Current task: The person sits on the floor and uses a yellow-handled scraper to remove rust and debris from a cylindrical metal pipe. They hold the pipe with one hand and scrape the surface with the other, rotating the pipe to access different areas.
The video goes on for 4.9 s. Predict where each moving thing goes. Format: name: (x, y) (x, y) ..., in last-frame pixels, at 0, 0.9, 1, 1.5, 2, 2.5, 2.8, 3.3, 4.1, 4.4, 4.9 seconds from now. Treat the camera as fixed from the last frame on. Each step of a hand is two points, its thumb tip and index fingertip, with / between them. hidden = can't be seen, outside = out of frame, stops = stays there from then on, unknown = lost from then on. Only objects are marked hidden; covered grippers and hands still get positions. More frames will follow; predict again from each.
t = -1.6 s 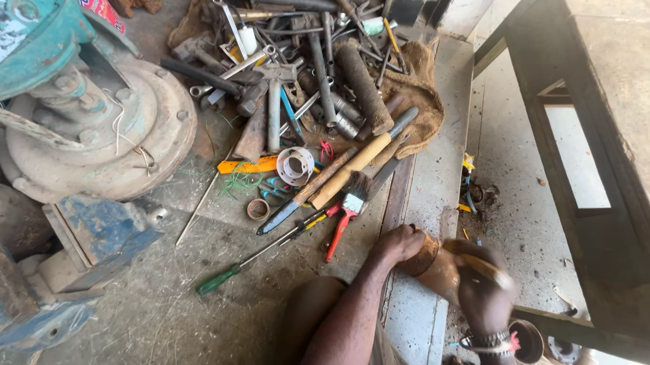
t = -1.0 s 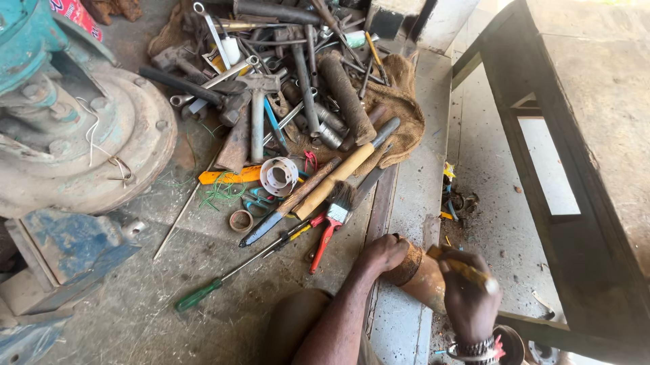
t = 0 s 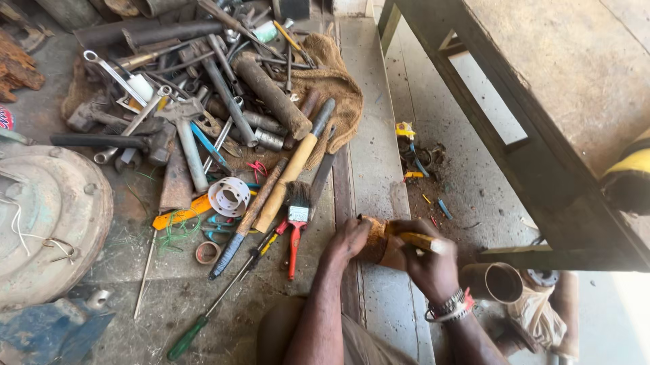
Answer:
yellow-handled scraper: (419, 241) (410, 237) (417, 236) (426, 237) (417, 237) (413, 233) (419, 226) (422, 229) (448, 236) (477, 239) (462, 245)
left hand: (368, 222)/(358, 239) (367, 218)/(356, 239) (368, 214)/(357, 239) (367, 214)/(357, 238) (370, 214)/(359, 239) (370, 217)/(359, 237) (369, 219)/(357, 237) (367, 218)/(357, 236) (377, 250)/(351, 223) (371, 247)/(354, 227) (334, 218)/(334, 221)
right hand: (398, 239)/(401, 228) (393, 237)/(397, 225) (395, 236)/(400, 224) (401, 233)/(405, 222) (394, 235)/(400, 223) (396, 232)/(400, 222) (398, 226)/(404, 215) (398, 223)/(403, 213) (434, 233)/(439, 224) (473, 227)/(471, 226) (474, 237)/(453, 235)

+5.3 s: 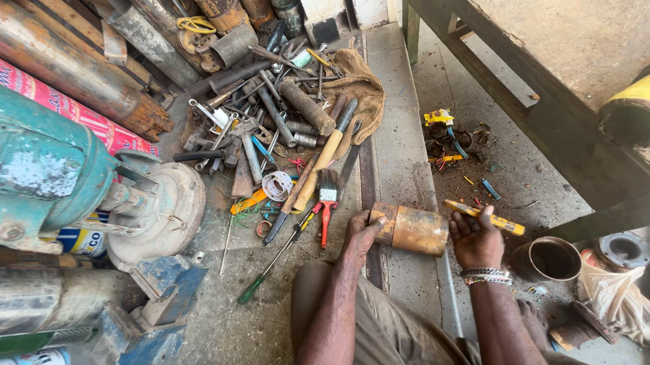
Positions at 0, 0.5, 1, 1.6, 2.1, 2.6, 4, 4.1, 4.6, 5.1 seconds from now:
rusty cylindrical metal pipe: (410, 228) (417, 226) (412, 211) (410, 220) (414, 221) (410, 220) (410, 221) (411, 222) (415, 221) (410, 217)
yellow-handled scraper: (484, 217) (481, 228) (463, 180) (421, 201) (418, 198) (416, 200) (415, 201) (415, 199) (418, 200) (411, 202)
left hand: (384, 221)/(382, 217) (383, 205)/(389, 199) (379, 195)/(383, 189) (383, 193)/(387, 197) (383, 196)/(386, 196) (381, 196)/(390, 201) (383, 196)/(390, 198) (383, 196)/(388, 196) (386, 194)/(383, 198) (383, 195)/(391, 200)
right hand: (490, 209)/(475, 212) (487, 216)/(477, 224) (454, 184)/(456, 178) (407, 195)/(409, 193) (404, 191)/(404, 188) (398, 196)/(399, 191) (404, 199)/(403, 193) (399, 193)/(400, 186) stops

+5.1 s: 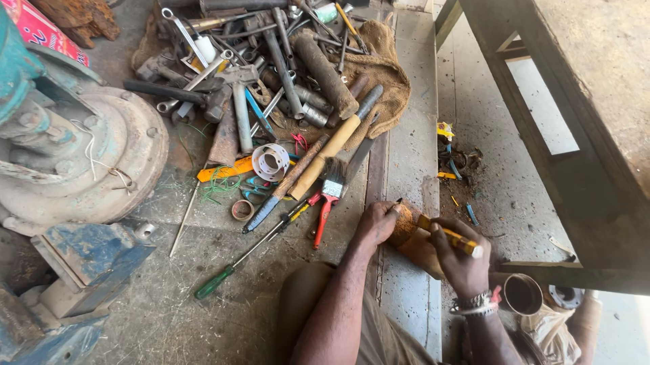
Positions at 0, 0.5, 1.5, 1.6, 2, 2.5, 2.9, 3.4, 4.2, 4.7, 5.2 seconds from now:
left hand: (396, 209)/(399, 215) (396, 207)/(396, 221) (396, 211)/(396, 213) (398, 207)/(379, 206) (399, 210)/(398, 210) stops

